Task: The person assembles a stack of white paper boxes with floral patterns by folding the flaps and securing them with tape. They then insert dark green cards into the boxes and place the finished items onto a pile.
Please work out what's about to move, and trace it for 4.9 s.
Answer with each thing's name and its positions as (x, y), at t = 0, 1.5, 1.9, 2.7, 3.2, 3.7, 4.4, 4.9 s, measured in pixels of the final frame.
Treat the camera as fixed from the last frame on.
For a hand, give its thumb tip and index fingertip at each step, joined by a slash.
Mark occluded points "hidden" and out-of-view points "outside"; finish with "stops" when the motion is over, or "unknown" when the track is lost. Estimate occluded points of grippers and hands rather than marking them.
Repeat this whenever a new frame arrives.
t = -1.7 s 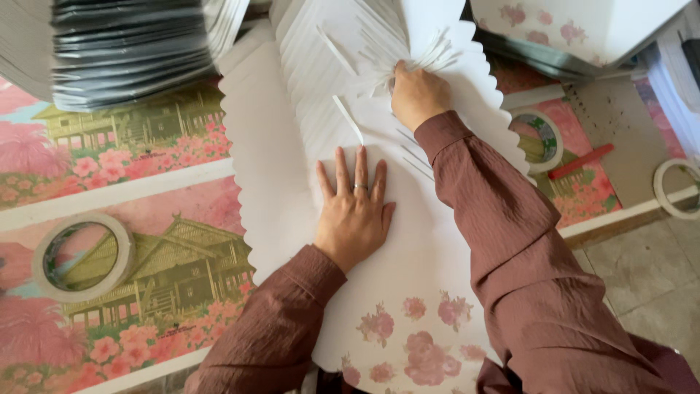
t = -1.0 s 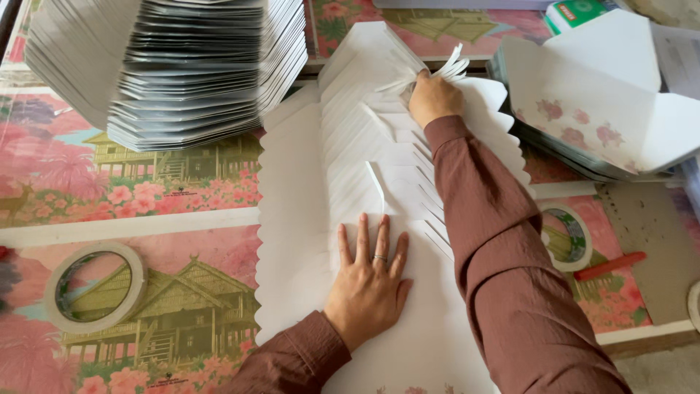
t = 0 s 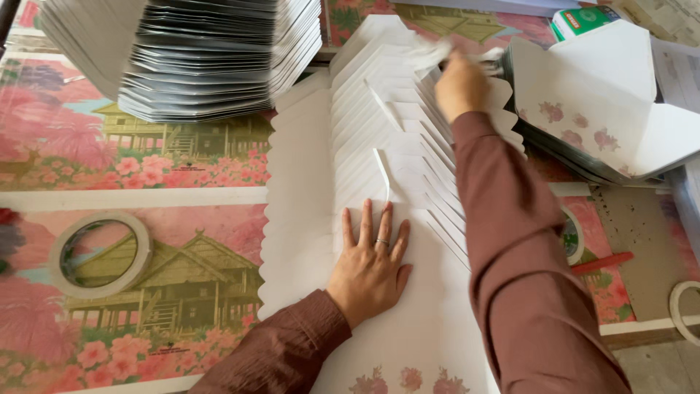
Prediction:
bunch of white tape backing strips: (446, 55) (643, 286) stops
single white backing strip: (384, 105) (384, 105) (397, 111) (530, 236) (386, 218) hidden hidden hidden
bent white backing strip: (382, 172) (382, 172) (382, 172) (382, 172) (382, 170) (619, 237) (634, 220) hidden
scissors: hidden hidden hidden hidden hidden (638, 248) (659, 202) (372, 64)
right hand: (458, 72)/(451, 70) (542, 158)/(546, 149) (410, 129)/(410, 123) (548, 220)/(550, 192) (398, 201)/(375, 178) (624, 255)/(648, 233) (668, 201)/(623, 205) (418, 14)/(411, 6)

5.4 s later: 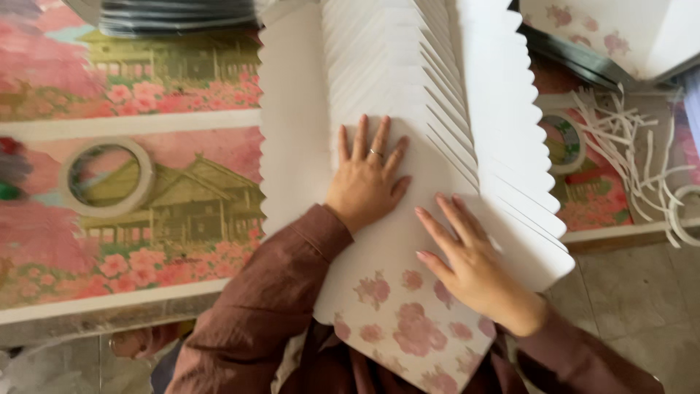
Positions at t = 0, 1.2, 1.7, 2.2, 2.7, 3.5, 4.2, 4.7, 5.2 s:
green envelope with floral lining: (407, 250) (413, 254) (412, 261) (416, 262) (405, 266) (390, 269) (390, 268) stops
left hand: (410, 178)/(407, 138) (349, 218)/(347, 196) (330, 220)/(339, 216) (325, 226)/(343, 217) (323, 236)/(323, 224) (280, 274)/(271, 247) (340, 272)/(327, 233) (335, 249)/(341, 214) (350, 249)/(368, 225)
right hand: (421, 257)/(418, 212) (494, 205)/(492, 189) (494, 210)/(486, 205) (552, 275)/(564, 246) (499, 256)/(492, 222) (471, 257)/(456, 230) (441, 250)/(451, 234) (440, 245)/(448, 190) (432, 270)/(409, 258)

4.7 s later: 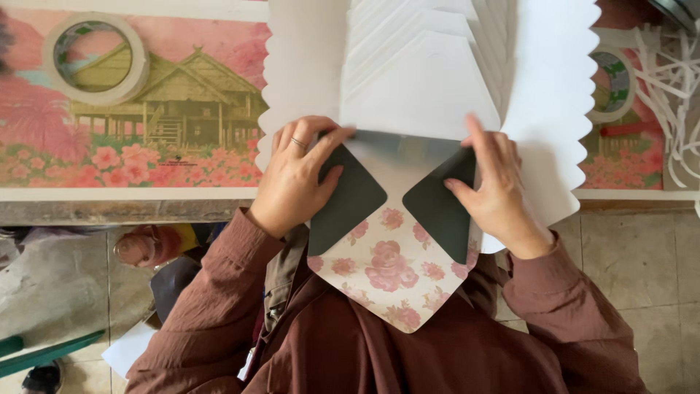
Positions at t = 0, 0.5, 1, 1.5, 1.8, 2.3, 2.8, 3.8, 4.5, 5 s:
green envelope with floral lining: (394, 197) (399, 198) (386, 207) (82, 4) stops
green envelope with floral lining: (421, 98) (421, 98) (421, 98) (410, 173) (418, 183) (418, 186) (426, 187) (424, 191) (430, 188) (425, 185)
left hand: (337, 172)/(347, 131) (352, 173)/(374, 148) (333, 215)/(339, 190) (288, 135)/(295, 113) (333, 156)/(343, 134) (334, 156)/(356, 116) (345, 142)/(355, 134) (360, 192)/(363, 147) (362, 170)/(391, 135) (412, 238)/(435, 223)
right hand: (448, 184)/(468, 120) (435, 205)/(413, 190) (451, 205)/(441, 180) (449, 183)/(445, 155) (504, 153)/(505, 134) (510, 154)/(508, 134) (526, 180)/(528, 160) (480, 179)/(484, 160) (479, 174)/(472, 142) (462, 204)/(441, 183)

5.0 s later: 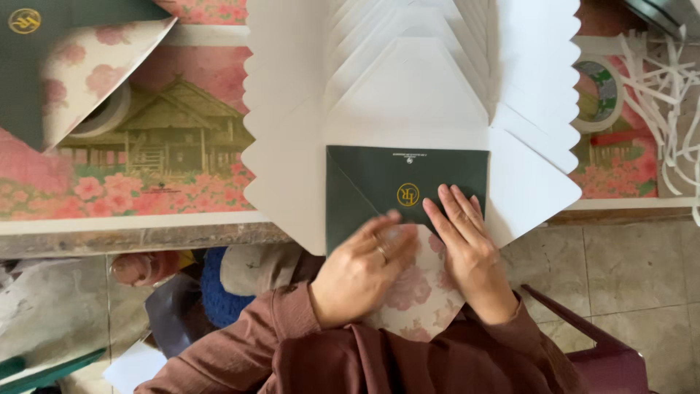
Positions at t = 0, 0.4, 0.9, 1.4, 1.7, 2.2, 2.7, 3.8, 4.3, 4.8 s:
green envelope with floral lining: (406, 210) (411, 217) (422, 186) outside outside stops
green envelope with floral lining: (407, 115) (407, 115) (407, 115) (400, 182) (403, 204) (402, 212) (404, 215) (404, 203) stops
left hand: (397, 260)/(420, 245) (325, 231)/(334, 206) (361, 222)/(357, 173) outside (335, 170)/(345, 136) (308, 166)/(319, 172) (323, 173)/(326, 176) (339, 191)/(340, 140) (342, 195)/(368, 162) (331, 240)/(356, 206)
right hand: (449, 222)/(426, 203) (451, 226)/(448, 201) (454, 187)/(454, 161) (417, 190)/(411, 162) (451, 205)/(441, 185) (495, 161)/(487, 156) (473, 198)/(481, 166) (470, 192)/(470, 137) (466, 190)/(450, 165) (441, 223)/(427, 203)

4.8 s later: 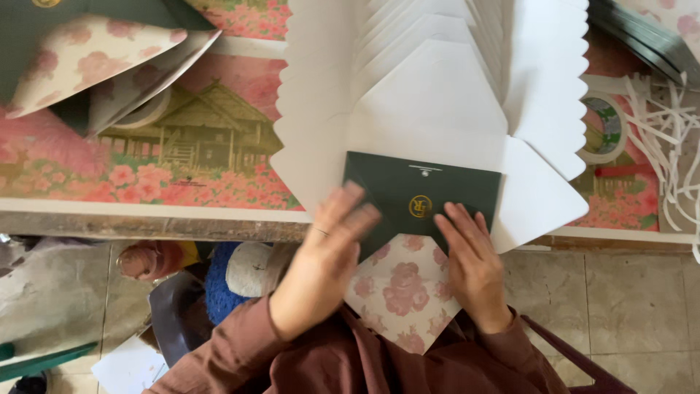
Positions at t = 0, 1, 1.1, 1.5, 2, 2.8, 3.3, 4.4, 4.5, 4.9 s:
green envelope with floral lining: (418, 221) (57, 8) stops
green envelope with floral lining: (429, 126) (410, 192) (409, 195) (402, 190) (411, 192) (411, 207) (410, 210) (413, 210) (410, 200) (20, 3)
green envelope with floral lining: hidden hidden hidden hidden hidden hidden hidden (409, 99) (409, 99) (397, 182)
left hand: (347, 245)/(375, 213) (339, 169)/(350, 126) (343, 172)/(352, 126) (332, 157)/(340, 140) (346, 159)/(349, 149) (350, 199)/(350, 154) (349, 188)/(361, 121) (351, 241)/(358, 203) (340, 236)/(346, 223) outside
right hand: (451, 238)/(439, 217) (429, 209)/(422, 181) (449, 204)/(438, 181) (497, 167)/(493, 157) (598, 194)/(584, 181) (480, 200)/(474, 181) (478, 196)/(494, 141) (457, 225)/(454, 205) (472, 225)/(479, 201) (440, 290)/(422, 253)

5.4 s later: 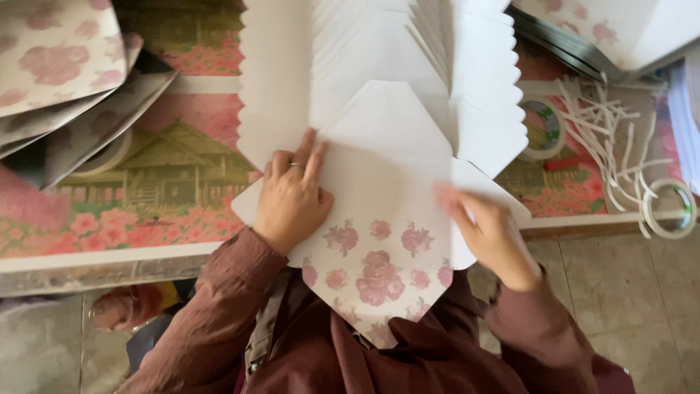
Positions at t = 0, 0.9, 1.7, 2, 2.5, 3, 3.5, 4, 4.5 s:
green envelope with floral lining: (381, 206) (385, 207) (380, 214) (381, 212) (380, 212) (379, 214) (383, 214) outside (30, 92)
green envelope with floral lining: hidden hidden hidden hidden (376, 124) (376, 124) (376, 124) (369, 150) (372, 200)
left hand: (317, 193)/(322, 143) (314, 173)/(318, 174) (320, 215)/(315, 172) (322, 194)/(314, 174) (322, 197)/(333, 159) (343, 205)/(358, 185) (313, 245)/(314, 219) outside (312, 182)/(309, 132)
right hand: (444, 204)/(434, 195) (467, 200)/(442, 180) (440, 197)/(437, 179) (442, 192)/(445, 176) (436, 193)/(421, 156) (411, 226)/(389, 214) (432, 225)/(440, 202) (391, 287)/(382, 241) (421, 197)/(419, 183)

